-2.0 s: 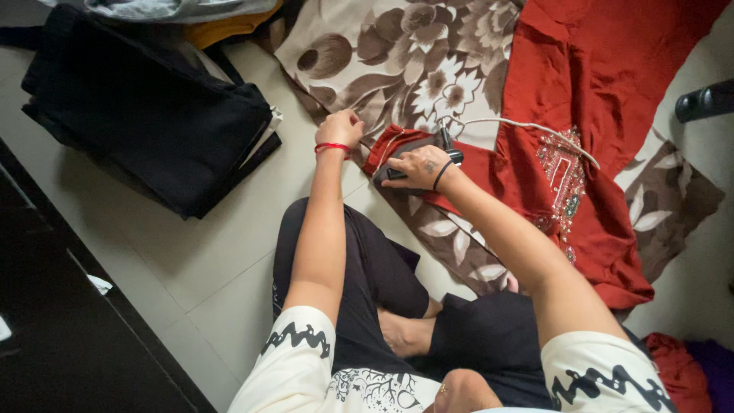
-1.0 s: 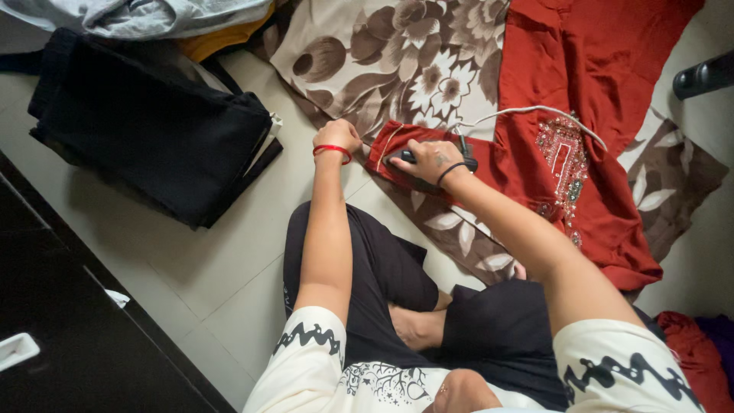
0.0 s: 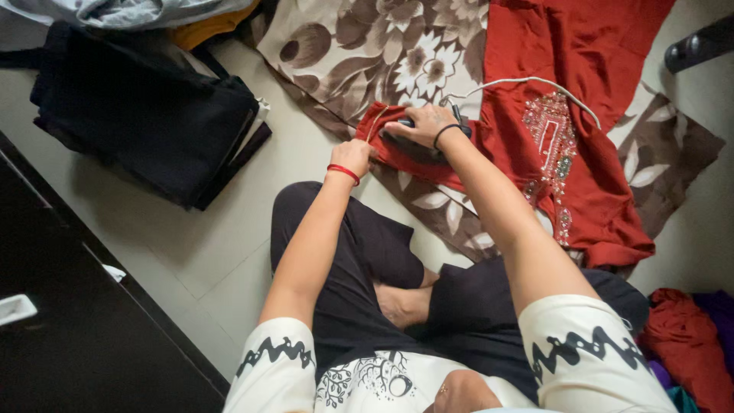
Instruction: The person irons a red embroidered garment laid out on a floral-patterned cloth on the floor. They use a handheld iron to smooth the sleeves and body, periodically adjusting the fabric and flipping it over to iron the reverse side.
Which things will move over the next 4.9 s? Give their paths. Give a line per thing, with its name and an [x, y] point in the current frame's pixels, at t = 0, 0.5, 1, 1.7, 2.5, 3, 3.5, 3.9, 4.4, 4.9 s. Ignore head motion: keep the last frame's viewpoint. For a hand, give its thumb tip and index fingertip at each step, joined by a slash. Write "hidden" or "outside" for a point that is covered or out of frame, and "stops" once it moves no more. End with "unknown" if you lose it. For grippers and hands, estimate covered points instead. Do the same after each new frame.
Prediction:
black corded clothes iron: [425, 132] [440, 152] [442, 162] [439, 161] [419, 157] [416, 157] [404, 137] [391, 130] [378, 124] [386, 112]
left hand: [368, 164]/[373, 156] [369, 155]/[368, 159] [367, 163]/[368, 165] [366, 155]/[377, 144] [358, 155]/[376, 135] [355, 153]/[372, 133] [332, 97]/[334, 75] [334, 94]/[336, 70] stops
right hand: [388, 130]/[404, 120] [405, 150]/[424, 146] [411, 176]/[427, 163] [411, 174]/[426, 160] [387, 158]/[406, 154] [378, 157]/[399, 155] [367, 150]/[387, 142] [362, 133]/[380, 126] [357, 154]/[374, 138] [368, 135]/[385, 121]

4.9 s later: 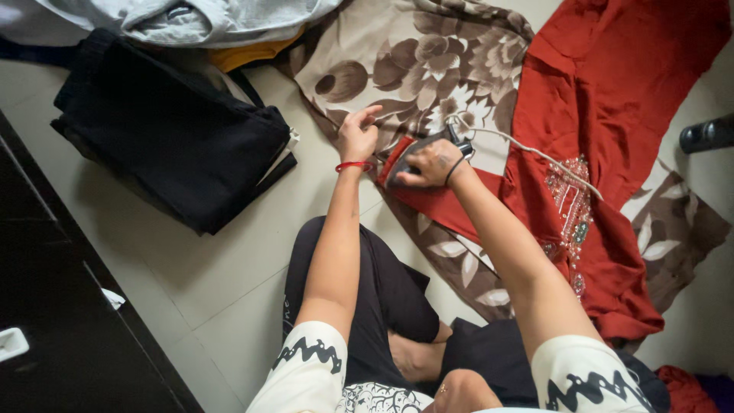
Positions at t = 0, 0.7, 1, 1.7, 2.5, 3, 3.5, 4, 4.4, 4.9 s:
black corded clothes iron: [427, 161] [408, 163] [412, 140] [432, 177] [471, 87] [485, 95] stops
red embroidered tunic: [570, 148] [570, 148] [570, 148] [570, 148] [581, 150] [597, 167] [609, 164] [608, 171] [588, 183] [598, 180]
left hand: [371, 128]/[377, 107] [368, 123]/[373, 104] [368, 124]/[373, 104] [373, 121]/[378, 105] [402, 177]/[390, 165] [402, 167]/[402, 162] [359, 143]/[364, 126] [341, 160]/[355, 141] [352, 144]/[350, 142] [418, 187]/[417, 169]
right hand: [400, 178]/[418, 166] [394, 199]/[400, 178] [385, 163]/[405, 151] [423, 171]/[429, 167] [506, 85]/[488, 89] [557, 283]/[571, 258] [565, 264]/[563, 250] [555, 283]/[554, 267] [553, 282]/[557, 273] [592, 353]/[592, 331]

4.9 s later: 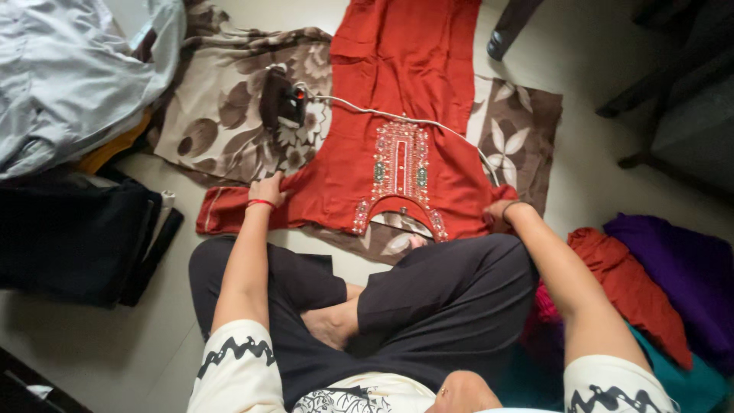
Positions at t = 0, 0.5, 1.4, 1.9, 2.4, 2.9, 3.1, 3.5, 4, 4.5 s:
black corded clothes iron: [282, 101] [282, 101] [282, 101] [282, 101] [282, 101] [282, 101] [282, 101] [269, 83] [345, 166] [349, 167]
red embroidered tunic: [404, 112] [400, 108] [400, 108] [396, 118] [391, 104] stops
left hand: [288, 192]/[281, 179] [290, 181]/[290, 158] [345, 142]/[335, 122] [335, 85]/[318, 78] [361, 108]/[353, 88] [325, 198]/[318, 174] [319, 205]/[313, 180] [313, 215]/[316, 193] [322, 191]/[321, 177] [338, 197]/[340, 177]
right hand: [493, 240]/[488, 224] [470, 156]/[474, 153] [484, 98]/[496, 97] [481, 94]/[493, 85] [472, 94]/[473, 87] [376, 134]/[375, 124] [309, 122]/[311, 98] [268, 82]/[279, 72] [356, 131]/[353, 144] [361, 136]/[359, 150]

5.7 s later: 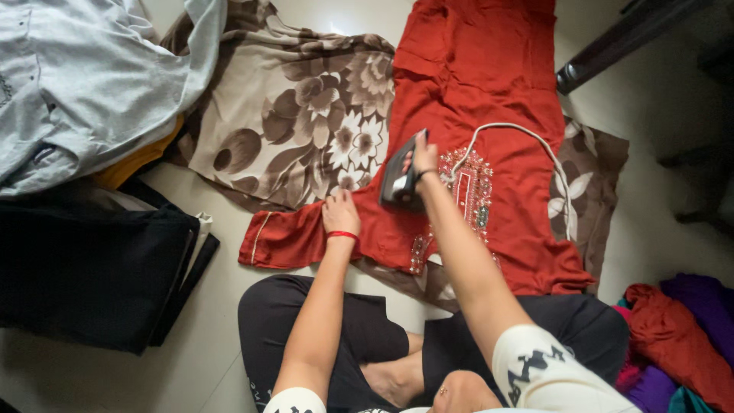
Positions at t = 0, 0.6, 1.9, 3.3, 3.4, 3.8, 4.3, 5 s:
black corded clothes iron: [404, 176] [412, 135] [410, 158] [406, 159] [406, 160] [399, 172] [399, 174] [396, 233]
left hand: [351, 205]/[346, 190] [348, 198]/[343, 199] [344, 197]/[343, 192] [360, 191]/[357, 194] [360, 192]/[357, 194] [359, 192]/[357, 195] [359, 191]/[356, 192] [351, 209]/[348, 210]
right hand: [421, 132]/[417, 146] [432, 90]/[427, 107] [429, 118]/[428, 133] [435, 118]/[426, 134] [433, 122]/[426, 136] [422, 131]/[418, 145] [419, 133]/[418, 148] [410, 193]/[408, 206]

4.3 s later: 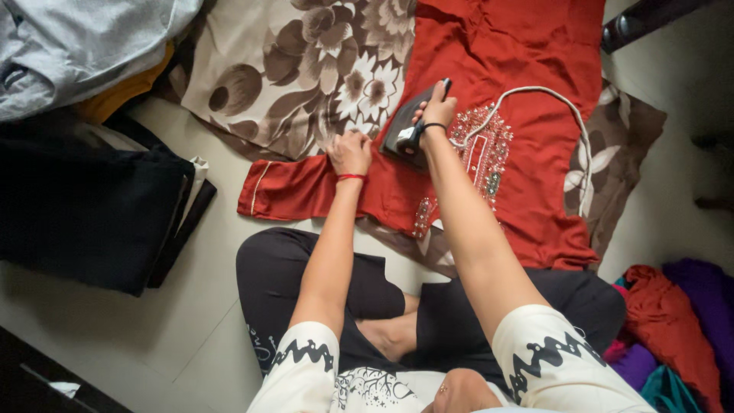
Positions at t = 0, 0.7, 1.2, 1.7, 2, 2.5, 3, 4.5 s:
black corded clothes iron: [413, 126] [402, 189] [437, 104] [461, 70] [516, 88] [539, 113] [521, 99] [561, 111]
left hand: [368, 141]/[365, 142] [358, 159]/[355, 159] [393, 168]/[390, 165] [417, 206]/[417, 168] [420, 204]/[418, 166] [418, 197]/[412, 160] [414, 189]/[405, 155] [373, 163]/[379, 139]
right hand: [441, 81]/[437, 99] [422, 148]/[419, 162] [472, 61]/[456, 80] [454, 16]/[456, 38] [503, 55]/[513, 71] [528, 91]/[538, 96] [507, 96]/[522, 93] [549, 94]/[558, 94]

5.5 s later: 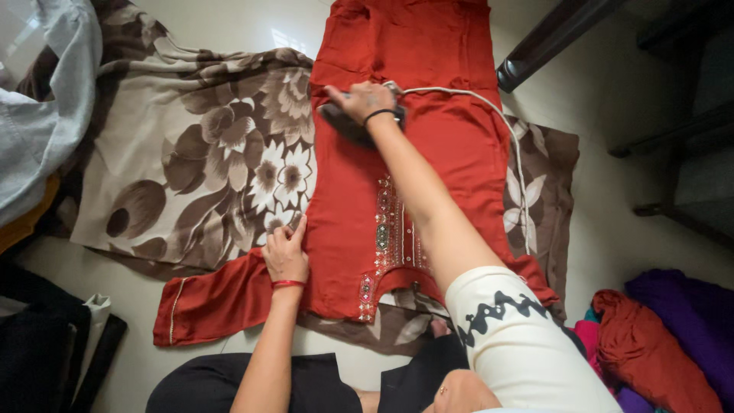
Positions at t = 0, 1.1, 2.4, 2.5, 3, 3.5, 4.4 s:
black corded clothes iron: [360, 119] [359, 148] [498, 193] [493, 209] [523, 189] [535, 192] [685, 215]
left hand: [296, 248]/[303, 217] [302, 229]/[295, 218] [304, 230]/[302, 214] [305, 226]/[303, 209] [303, 227]/[298, 199] [289, 231]/[287, 206] [532, 220]/[526, 161]
right hand: [329, 90]/[357, 101] [334, 141]/[363, 139] [509, 145]/[515, 167] [503, 165]/[506, 183] [546, 163]/[536, 180] [548, 174]/[553, 178] [731, 263]/[686, 258]

